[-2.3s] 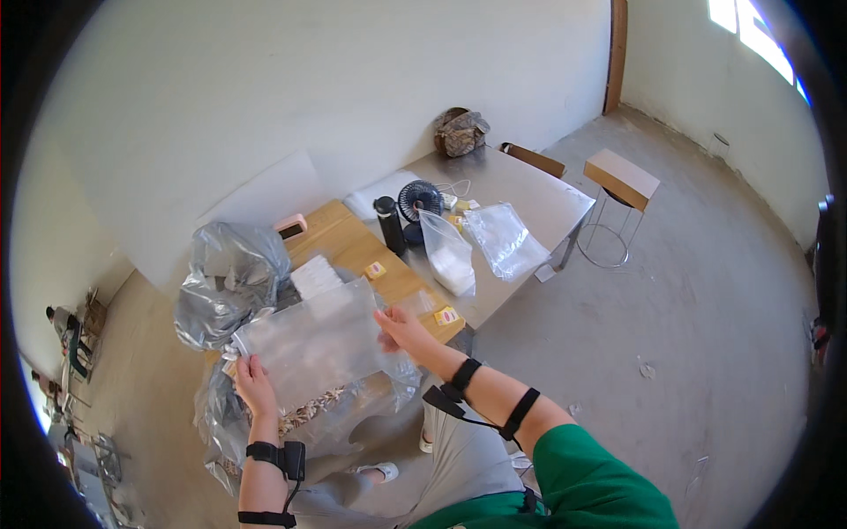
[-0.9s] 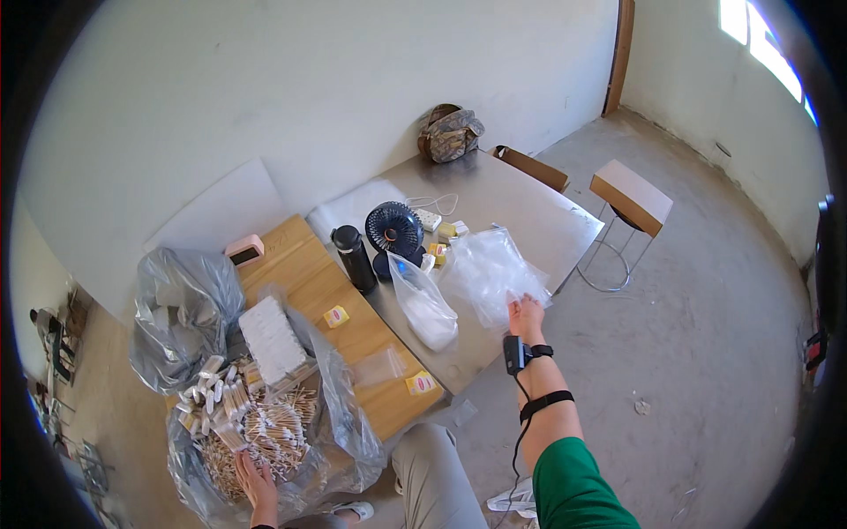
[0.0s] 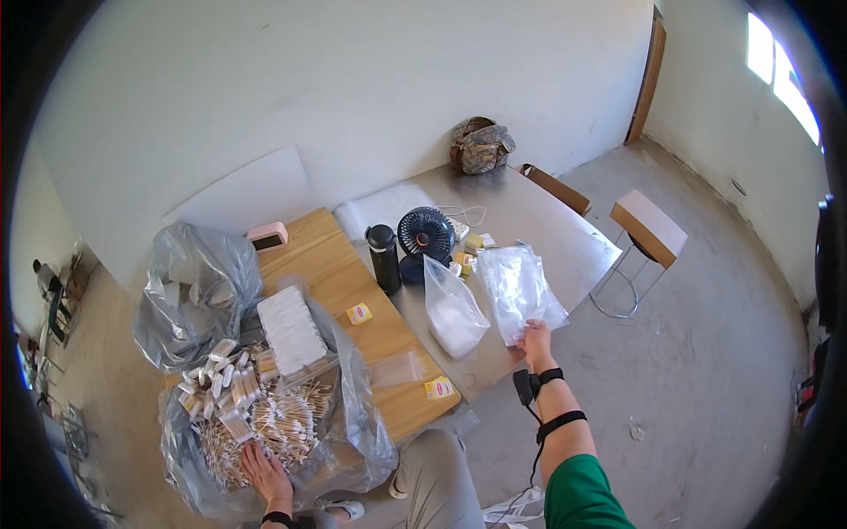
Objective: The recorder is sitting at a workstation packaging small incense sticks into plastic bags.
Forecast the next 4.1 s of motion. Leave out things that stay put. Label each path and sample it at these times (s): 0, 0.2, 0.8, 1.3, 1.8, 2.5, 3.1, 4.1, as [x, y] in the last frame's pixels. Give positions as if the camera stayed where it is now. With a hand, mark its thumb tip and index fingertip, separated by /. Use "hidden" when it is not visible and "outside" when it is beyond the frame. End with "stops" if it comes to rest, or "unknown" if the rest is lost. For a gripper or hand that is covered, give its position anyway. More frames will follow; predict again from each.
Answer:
small clear swab bag: [237, 425] [237, 425] [237, 425] [237, 425] [229, 416] [282, 499] [278, 510] [279, 501]
bunch of cotton swabs: [237, 425] [237, 425] [237, 425] [237, 425] [229, 416] [286, 503] [282, 514] [281, 503]
left hand: [272, 460]/[255, 445] [276, 461]/[259, 445] [279, 455]/[261, 442] [259, 439]/[247, 437] [243, 430]/[233, 430] [287, 493]/[295, 497] [283, 499]/[290, 501] [296, 507]/[292, 509]
right hand: [527, 328]/[526, 320] [536, 315]/[539, 313] [517, 358]/[526, 350] [355, 424]/[352, 419] [319, 449]/[317, 440] [297, 500]/[294, 498] [292, 516]/[283, 512] [302, 505]/[289, 498]

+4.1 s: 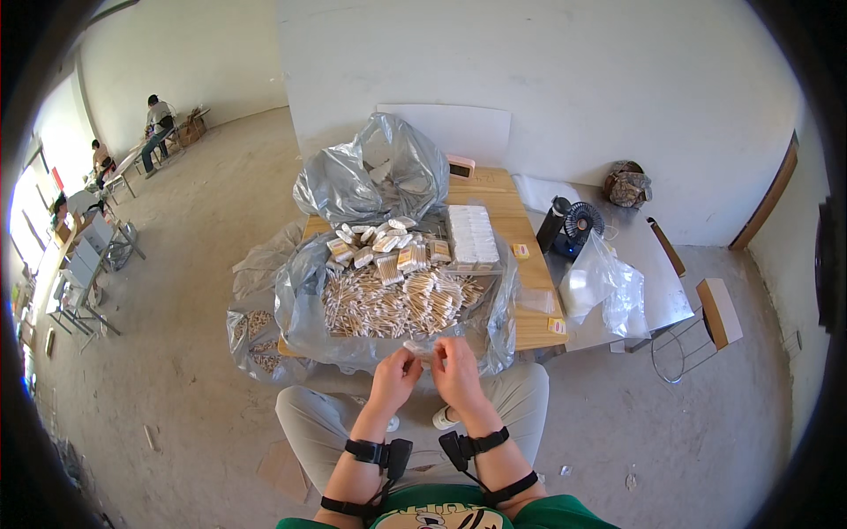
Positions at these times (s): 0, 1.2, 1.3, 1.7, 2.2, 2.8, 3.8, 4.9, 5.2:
small clear swab bag: [420, 346] [405, 334] [404, 333] [402, 315] [398, 327] [362, 310] [376, 333] [453, 348] [541, 301]
bunch of cotton swabs: [420, 349] [407, 336] [406, 335] [408, 318] [409, 327] [395, 303] hidden hidden hidden
yellow label card: hidden hidden hidden hidden hidden hidden [479, 315] [556, 327] [556, 327]
left hand: [420, 362]/[412, 364] [407, 338]/[401, 336] [405, 336]/[400, 335] [387, 311]/[385, 319] [382, 313]/[380, 322] [343, 300]/[340, 311] [349, 318]/[353, 332] [436, 329]/[431, 338] [368, 318]/[363, 318]
right hand: [435, 358]/[436, 344] [418, 329]/[417, 327] [417, 328]/[416, 327] [421, 313]/[420, 317] [425, 309]/[427, 320] [404, 290]/[409, 289] [486, 321]/[478, 321] [471, 354]/[476, 341] [553, 313]/[562, 307]

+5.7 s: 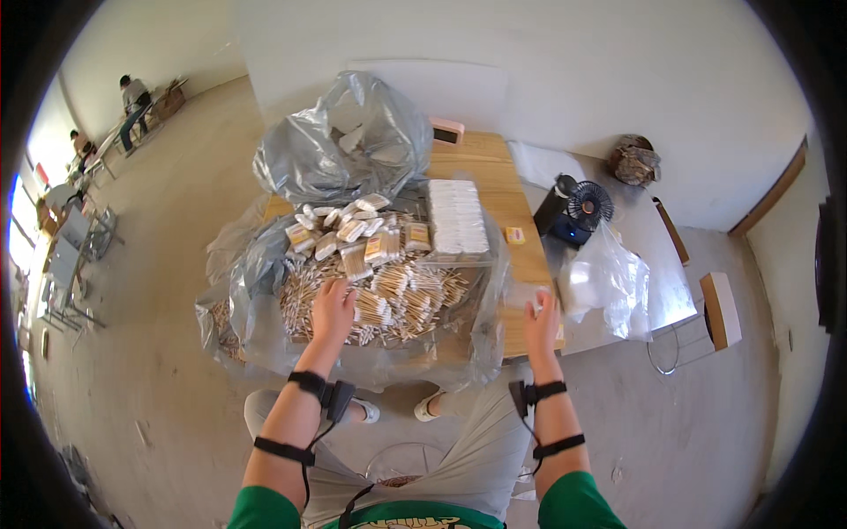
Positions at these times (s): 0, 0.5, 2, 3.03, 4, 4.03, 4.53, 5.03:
small clear swab bag: [376, 250] [372, 243] [376, 369] [390, 391] [392, 370] [392, 369] [373, 352] [368, 322]
bunch of cotton swabs: [376, 250] [372, 243] [376, 369] [393, 395] [390, 369] [390, 368] [374, 356] [373, 326]
left hand: [354, 293]/[348, 283] [371, 250]/[364, 236] [394, 380]/[390, 381] [389, 392]/[378, 392] [374, 375]/[371, 365] [376, 374]/[369, 365] [378, 357]/[370, 350] [349, 307]/[346, 312]
right hand: [527, 306]/[538, 295] [458, 374]/[457, 371] [403, 389]/[399, 380] [397, 397]/[395, 379] [423, 367]/[422, 363] [424, 366]/[424, 361] [384, 346]/[385, 340] [393, 311]/[390, 313]

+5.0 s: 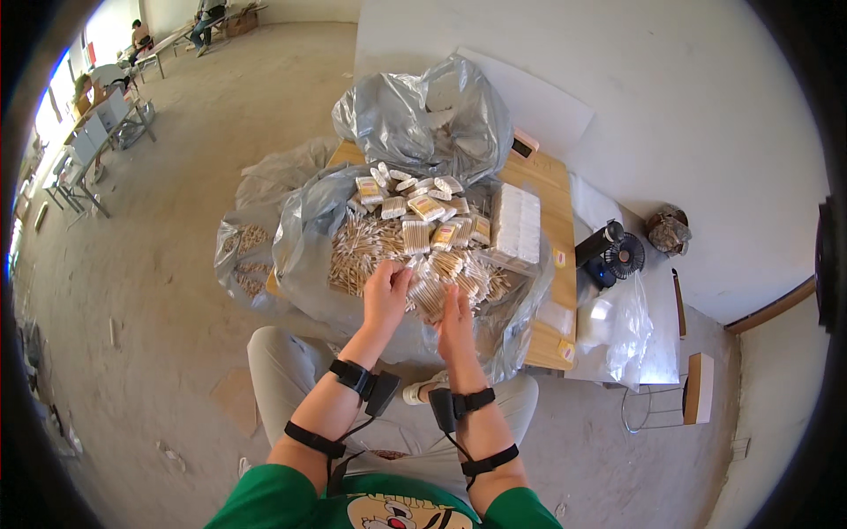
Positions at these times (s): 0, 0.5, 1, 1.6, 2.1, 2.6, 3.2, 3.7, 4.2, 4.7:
small clear swab bag: [423, 291] [423, 302] [404, 276] [402, 281] [383, 299] [443, 316] [555, 317] [548, 314] [555, 316] [555, 316]
bunch of cotton swabs: [427, 296] [427, 305] [448, 282] hidden hidden hidden hidden hidden hidden hidden
yellow label card: hidden hidden hidden [438, 301] [552, 329] [564, 346] [572, 346] stops
left hand: [409, 272]/[404, 275] [419, 283]/[409, 294] [381, 256]/[373, 270] [385, 255]/[371, 269] [360, 273]/[358, 292] [426, 288]/[418, 304] [433, 287]/[421, 299] [402, 251]/[397, 249] [418, 184]/[420, 171] [311, 125]/[308, 123]
right hand: [450, 289]/[443, 290] [449, 292]/[443, 302] [468, 265]/[470, 283] [440, 299]/[438, 295] [539, 344]/[539, 334] [562, 348]/[557, 345] [567, 330]/[580, 327] [551, 313]/[569, 301] [462, 285]/[464, 275] [507, 245]/[508, 239]

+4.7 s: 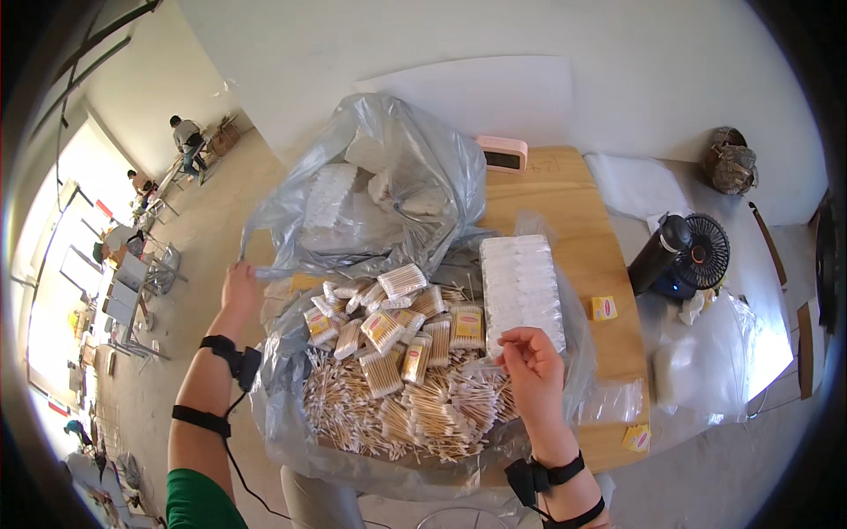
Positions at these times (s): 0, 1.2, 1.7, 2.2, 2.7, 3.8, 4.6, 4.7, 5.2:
bunch of crumpled clear bags: [331, 218] [356, 229] [335, 190] [302, 160] [411, 346] [410, 395] [417, 357] stops
large clear zip bag: hidden hidden hidden hidden [419, 370] [395, 497] [379, 507] [381, 505] outside
left hand: [251, 268]/[249, 265] [365, 239]/[351, 226] [321, 186]/[320, 184] [258, 132]/[267, 128] [380, 387]/[378, 355] [331, 466]/[362, 462] [301, 452]/[304, 459] [303, 449]/[302, 447] outside/[359, 524]
right hand: [505, 349]/[504, 340] [518, 379]/[515, 374] [528, 372]/[524, 369] [526, 366]/[523, 363] [509, 405]/[508, 401] [481, 502]/[475, 505] [482, 511]/[483, 498] [470, 508]/[472, 499] outside

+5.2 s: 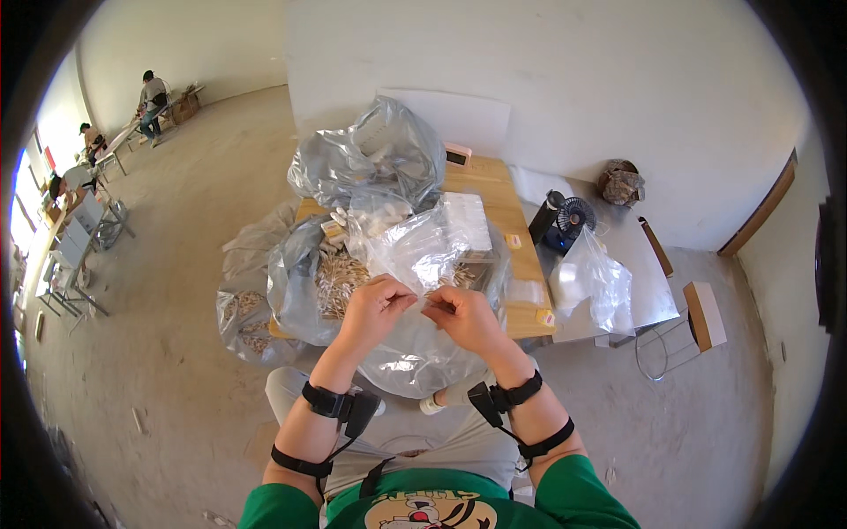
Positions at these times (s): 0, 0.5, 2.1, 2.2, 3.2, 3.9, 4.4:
large clear zip bag: [414, 346] [417, 329] [487, 313] [488, 314] [626, 302] [646, 277] [612, 292]
left hand: [413, 301]/[413, 292] [379, 281]/[382, 284] [404, 316]/[406, 319] [408, 321]/[410, 325] [447, 301]/[449, 304] [389, 304]/[391, 311] [395, 295]/[393, 293]
right hand: [428, 313]/[431, 306] [459, 327]/[463, 328] [551, 298]/[547, 304] [552, 299]/[548, 306] [632, 337]/[631, 336] [651, 310]/[647, 307] [612, 333]/[613, 335]

